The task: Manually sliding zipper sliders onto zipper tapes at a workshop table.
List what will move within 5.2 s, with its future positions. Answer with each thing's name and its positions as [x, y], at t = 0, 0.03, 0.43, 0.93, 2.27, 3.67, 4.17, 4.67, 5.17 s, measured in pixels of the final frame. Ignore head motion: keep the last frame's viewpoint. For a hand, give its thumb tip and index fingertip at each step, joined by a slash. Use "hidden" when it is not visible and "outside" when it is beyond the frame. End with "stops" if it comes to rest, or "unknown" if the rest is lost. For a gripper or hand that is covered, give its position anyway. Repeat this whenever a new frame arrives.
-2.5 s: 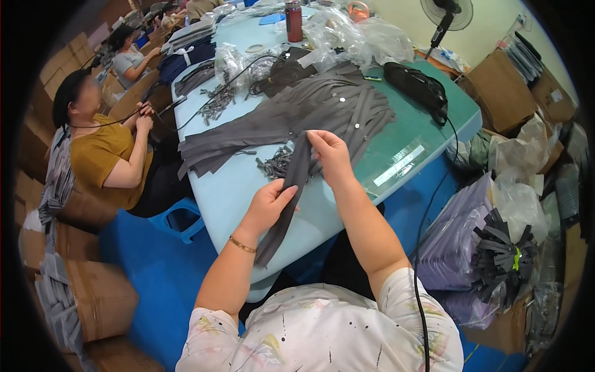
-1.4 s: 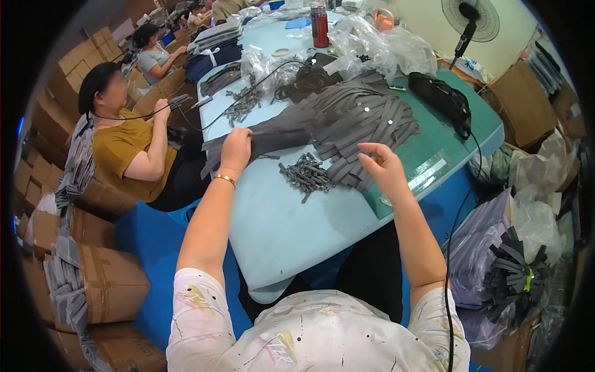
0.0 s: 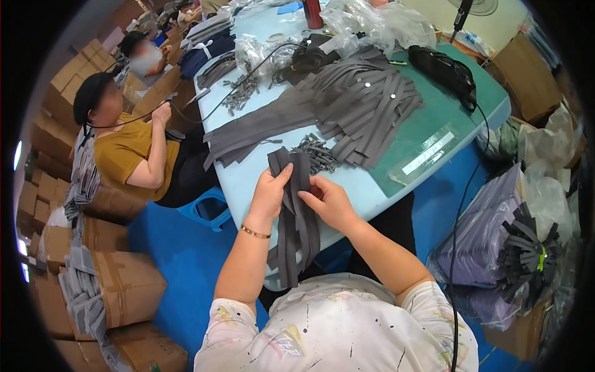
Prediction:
grey zipper tape: [306, 206] [306, 207] [307, 214] [311, 219] [307, 217] [309, 215] [306, 219] [306, 218] [309, 210]
grey zipper tape: [287, 219] [287, 219] [289, 228] [292, 235] [289, 226] [291, 232] [291, 234] [291, 233] [291, 224]
metal zipper slider: hidden hidden hidden hidden [310, 158] [310, 170] [307, 169] [305, 170] [300, 166]
left hand: [290, 163]/[297, 162] [290, 163]/[297, 162] [300, 175]/[299, 171] [300, 174]/[298, 170] [301, 171]/[304, 170] [305, 176]/[305, 173] [306, 179]/[305, 176] [306, 179]/[305, 179] [293, 167]/[295, 165]
right hand: [302, 193]/[306, 189] [302, 195]/[305, 191] [312, 176]/[313, 169] [313, 168]/[310, 171] [317, 154]/[308, 154] [316, 169]/[310, 165] [316, 173]/[310, 165] [317, 174]/[307, 168] [308, 174]/[308, 161]

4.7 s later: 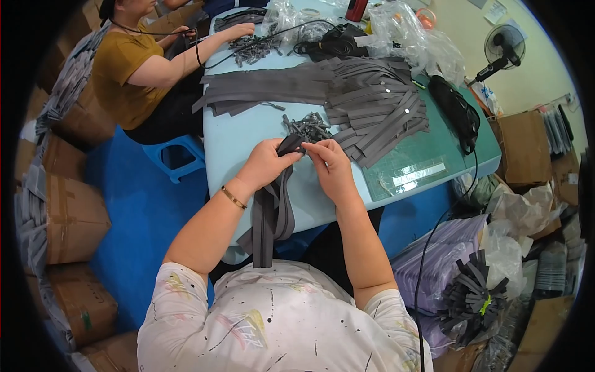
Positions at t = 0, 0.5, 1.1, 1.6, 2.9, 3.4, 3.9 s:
grey zipper tape: [284, 195] [291, 188] [297, 189] [295, 190] [295, 194] [291, 196] [287, 196]
grey zipper tape: [264, 206] [269, 196] [271, 196] [271, 196] [267, 203] [265, 206] [252, 192]
metal zipper slider: [301, 146] [296, 140] [293, 132] [292, 134] [299, 148] [297, 149] hidden
left hand: [299, 156]/[296, 155] [292, 139]/[293, 138] [287, 136]/[292, 127] [287, 138]/[293, 129] [294, 152]/[292, 147] [294, 153]/[292, 150] [285, 141]/[283, 143]
right hand: [311, 154]/[304, 144] [303, 150]/[304, 138] [298, 138]/[305, 128] [299, 142]/[299, 141] [301, 153]/[300, 139] [301, 157]/[297, 144] [289, 147]/[286, 132]

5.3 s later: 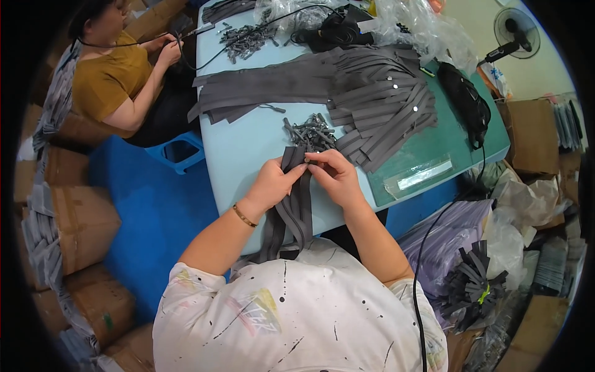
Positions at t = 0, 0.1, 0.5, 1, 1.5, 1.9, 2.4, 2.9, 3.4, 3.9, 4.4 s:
grey zipper tape: [302, 203] [302, 203] [302, 204] [302, 205] [307, 211] [361, 140] [393, 127] stops
grey zipper tape: [277, 219] [275, 218] [277, 221] [281, 216] [287, 223] [295, 219] [297, 204] [287, 213] [281, 215] [290, 213] [277, 207]
metal zipper slider: [307, 161] [309, 161] hidden hidden hidden [344, 158] [382, 142] stops
metal zipper slider: hidden hidden hidden hidden hidden hidden [324, 136] [326, 161] [320, 174] [311, 185] hidden
left hand: [303, 166]/[303, 170] [306, 170]/[305, 172] [308, 177]/[308, 177] [308, 172]/[306, 169] [312, 183]/[311, 179] [336, 174]/[333, 171] [323, 161]/[330, 161] [315, 163]/[313, 163] [316, 182]/[316, 176] [298, 150]/[299, 152] [301, 151]/[303, 147]
right hand: [311, 168]/[307, 157] [313, 166]/[311, 155] [314, 165]/[314, 158] [310, 169]/[308, 161] [314, 182]/[311, 177] [417, 90]/[412, 86] [328, 146]/[328, 137] [328, 172]/[331, 159] [321, 184]/[323, 172] [315, 176]/[316, 167] [323, 164]/[326, 159]

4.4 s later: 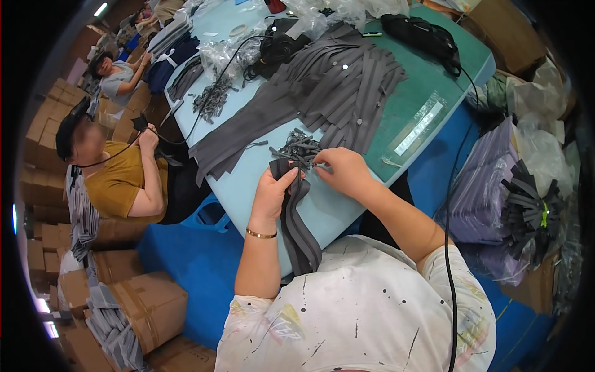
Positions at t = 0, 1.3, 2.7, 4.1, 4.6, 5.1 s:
metal zipper slider: [315, 165] [309, 165] [287, 161] [307, 168] stops
left hand: [293, 168]/[294, 163] [305, 173]/[305, 169] [280, 162]/[277, 153] [300, 171]/[302, 162] [302, 172]/[301, 168] [307, 172]/[305, 171]
right hand: [320, 169]/[320, 163] [314, 164]/[313, 161] [308, 164]/[303, 158] [311, 171]/[313, 161] [315, 172]/[308, 159] [316, 172]/[310, 160]

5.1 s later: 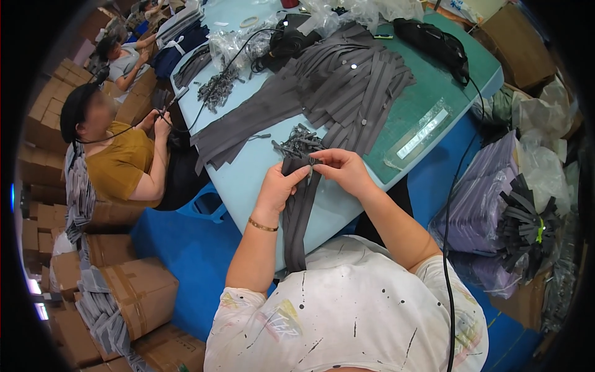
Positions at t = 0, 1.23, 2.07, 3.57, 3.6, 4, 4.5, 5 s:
grey zipper tape: [297, 216] [297, 217] [296, 220] [367, 103] stops
grey zipper tape: hidden hidden hidden [290, 232] [291, 232] [289, 249] [287, 236] [288, 238]
metal zipper slider: [311, 162] [312, 163] hidden [362, 122] stops
left hand: [308, 168]/[305, 167] [315, 171]/[315, 170] [315, 177]/[317, 176] [314, 171]/[314, 167] [315, 172]/[315, 167] [318, 186]/[326, 175] [296, 157]/[302, 152] [304, 162]/[306, 152]
right hand: [317, 169]/[312, 157] [317, 168]/[314, 162] [318, 172]/[317, 166] [323, 172]/[320, 167] [325, 175]/[321, 170] [330, 179]/[324, 181] [333, 156]/[332, 149] [330, 160]/[334, 152]

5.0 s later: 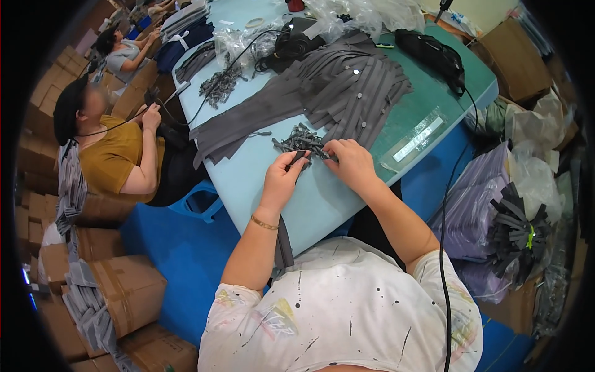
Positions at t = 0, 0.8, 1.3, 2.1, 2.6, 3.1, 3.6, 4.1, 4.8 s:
grey zipper tape: [284, 235] [283, 238] [284, 238] [282, 233] [279, 226] [286, 212] [299, 217] stops
metal zipper slider: [327, 155] [316, 158] [313, 161] [301, 155] [292, 152] [292, 146] [298, 153] [303, 160] [303, 163]
left hand: [303, 161]/[306, 152] [307, 165]/[309, 161] [307, 165]/[309, 159] [303, 161]/[298, 146] [285, 153]/[288, 142] [286, 151]/[289, 139] [292, 156]/[296, 145] [298, 161]/[303, 150] [300, 164]/[307, 156]
right hand: [328, 161]/[332, 153] [323, 155]/[315, 155] [322, 159]/[317, 153] [312, 158]/[306, 152] [305, 158]/[305, 152] [302, 151]/[300, 151] [304, 158]/[305, 160] [308, 168]/[316, 171] [309, 169]/[316, 170]

